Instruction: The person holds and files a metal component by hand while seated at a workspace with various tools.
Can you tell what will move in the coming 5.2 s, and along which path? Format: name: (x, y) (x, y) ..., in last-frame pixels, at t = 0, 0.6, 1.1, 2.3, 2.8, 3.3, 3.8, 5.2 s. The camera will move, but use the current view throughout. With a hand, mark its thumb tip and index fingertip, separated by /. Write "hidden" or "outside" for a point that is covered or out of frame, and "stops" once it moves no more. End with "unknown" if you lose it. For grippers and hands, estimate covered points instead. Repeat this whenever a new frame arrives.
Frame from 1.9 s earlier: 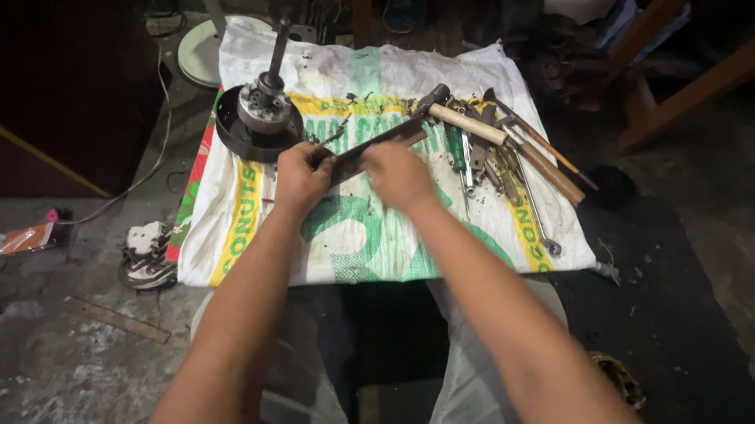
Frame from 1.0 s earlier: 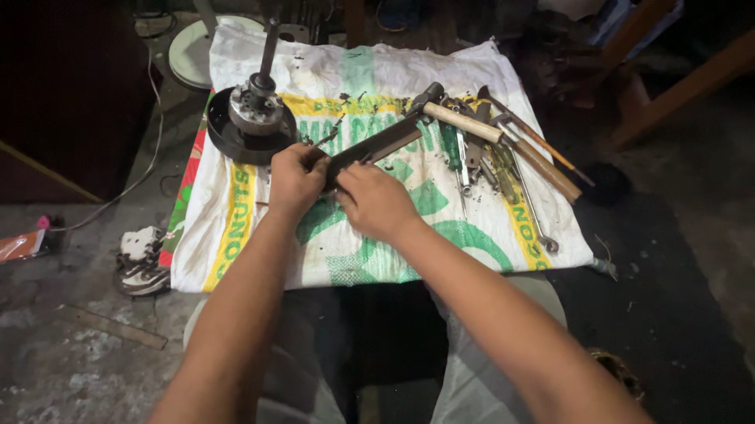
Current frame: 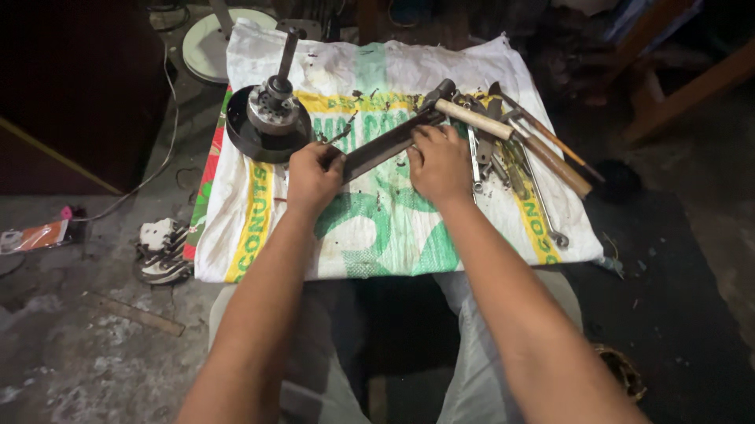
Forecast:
small thin dark metal piece: (412, 141) (408, 145) (393, 154) (411, 145) hidden hidden hidden hidden
right hand: (410, 150)/(413, 132) (410, 156)/(412, 138) (399, 171)/(391, 155) (407, 152)/(416, 138) (414, 159)/(407, 149) (425, 140)/(411, 126) (402, 153)/(392, 142) (418, 149)/(428, 150)

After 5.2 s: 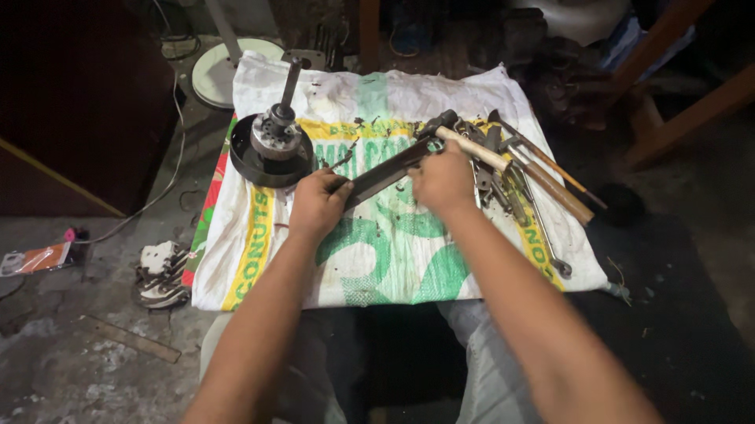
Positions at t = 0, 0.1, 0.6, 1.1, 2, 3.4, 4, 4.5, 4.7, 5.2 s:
small thin dark metal piece: hidden hidden (389, 184) (389, 184) (389, 184) (414, 163) (426, 154) (417, 156) (422, 150) (419, 156)
hammer with pale wooden handle: (465, 144) (465, 144) (465, 144) (465, 144) (506, 141) (502, 147) stops
green-handled screwdriver: hidden hidden hidden (498, 112) (526, 135) hidden hidden hidden hidden hidden
left hand: (349, 186)/(347, 182) (348, 186)/(347, 182) (363, 202)/(346, 186) (364, 198)/(345, 177) (362, 196)/(346, 180) (348, 185)/(347, 182) (358, 202)/(350, 192) (342, 200)/(352, 183) (340, 196)/(345, 183) (357, 204)/(336, 190)
right hand: (415, 173)/(426, 174) (394, 183)/(403, 182) (412, 192)/(408, 167) (499, 133)/(510, 111) (508, 162)/(520, 161) (416, 174)/(407, 160) (418, 160)/(425, 153) (420, 162)/(422, 150) (426, 159)/(426, 149) (421, 165)/(416, 154)

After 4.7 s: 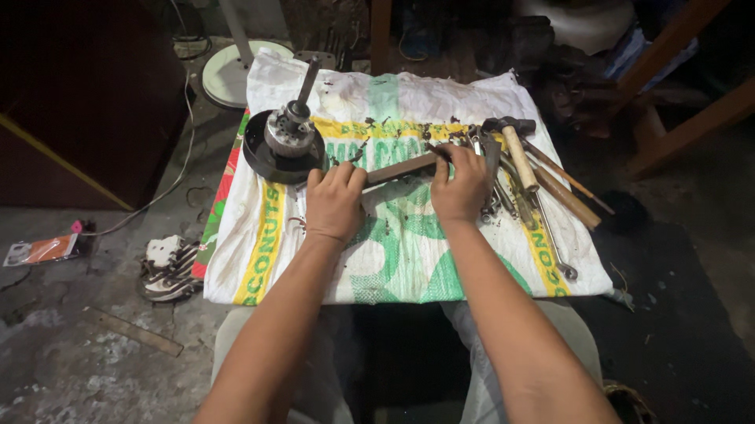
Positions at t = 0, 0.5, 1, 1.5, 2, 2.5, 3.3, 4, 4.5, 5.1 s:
small thin dark metal piece: (438, 152) (434, 158) (417, 165) (430, 163) (434, 158) (411, 165) (423, 155) (399, 165) (418, 151) (365, 173)
left hand: (355, 194)/(361, 182) (371, 203)/(351, 188) (374, 188)/(362, 173) (383, 211)/(364, 183) (370, 198)/(364, 182) (377, 208)/(364, 180) (356, 195)/(360, 179) (351, 199)/(349, 184) (351, 194)/(341, 174) (348, 191)/(332, 162)
right hand: (441, 161)/(441, 151) (436, 167)/(431, 156) (416, 174)/(413, 161) (432, 169)/(426, 155) (436, 168)/(435, 154) (420, 173)/(413, 162) (435, 174)/(427, 153) (387, 181)/(393, 159) (404, 168)/(405, 152) (361, 204)/(361, 184)

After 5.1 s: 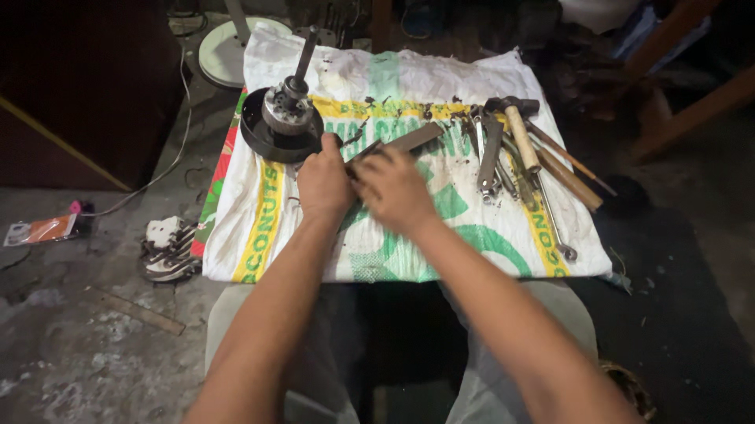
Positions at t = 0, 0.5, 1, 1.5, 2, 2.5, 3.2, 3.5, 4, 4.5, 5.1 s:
small thin dark metal piece: (365, 154) (398, 140) (397, 140) (402, 147) (404, 146) (417, 140) (418, 138) (418, 137) (412, 134) (393, 149) (417, 145)
left hand: (347, 172)/(331, 143) (349, 180)/(328, 146) (349, 177)/(330, 146) (352, 180)/(331, 145) (351, 178)/(332, 147) (350, 181)/(333, 149) (349, 176)/(346, 169) (349, 176)/(343, 164) (348, 175)/(336, 156) stops
right hand: (360, 185)/(360, 165) (396, 161)/(393, 142) (397, 158)/(391, 143) (420, 167)/(400, 141) (425, 173)/(408, 144) (433, 166)/(411, 139) (394, 174)/(377, 158) (429, 151)/(411, 129) (428, 149)/(410, 128) (401, 158)/(395, 148) (434, 168)/(420, 145)

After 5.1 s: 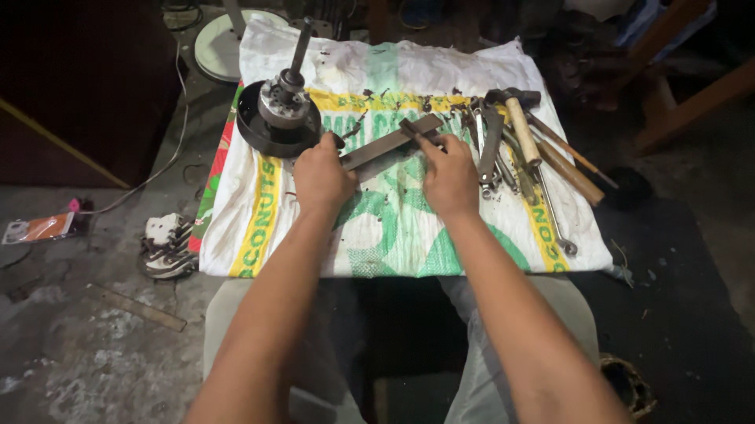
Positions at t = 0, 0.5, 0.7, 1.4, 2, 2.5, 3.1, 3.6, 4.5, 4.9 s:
small thin dark metal piece: (416, 134) (418, 135) (420, 138) (419, 143) (421, 143) (419, 134) (367, 152) (378, 149) (408, 132) (382, 154)
right hand: (433, 158)/(419, 134) (417, 161)/(419, 133) (413, 162)/(419, 129) (416, 164)/(421, 133) (417, 164)/(418, 131) (417, 147)/(419, 130) (390, 174)/(373, 141) (387, 167)/(384, 136) (403, 154)/(417, 133) (386, 176)/(389, 154)

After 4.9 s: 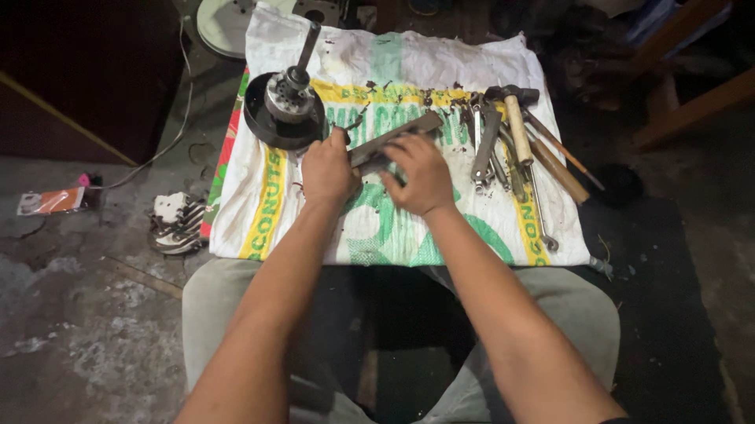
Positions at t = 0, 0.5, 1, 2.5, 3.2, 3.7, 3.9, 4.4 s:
small thin dark metal piece: (380, 151) (423, 121) (415, 121) (403, 132) (382, 142) (384, 153) (416, 131) (423, 118)
left hand: (352, 168)/(341, 145) (349, 162)/(345, 145) (354, 167)/(345, 143) (354, 170)/(355, 159) (355, 171)/(352, 155) (356, 170)/(345, 150) (351, 166)/(347, 150) (356, 172)/(353, 152)
right hand: (382, 172)/(386, 151) (394, 151)/(413, 123) (400, 153)/(415, 130) (403, 157)/(403, 135) (385, 171)/(379, 149) (391, 161)/(391, 151) (416, 134)/(417, 128) (422, 119)/(427, 108)

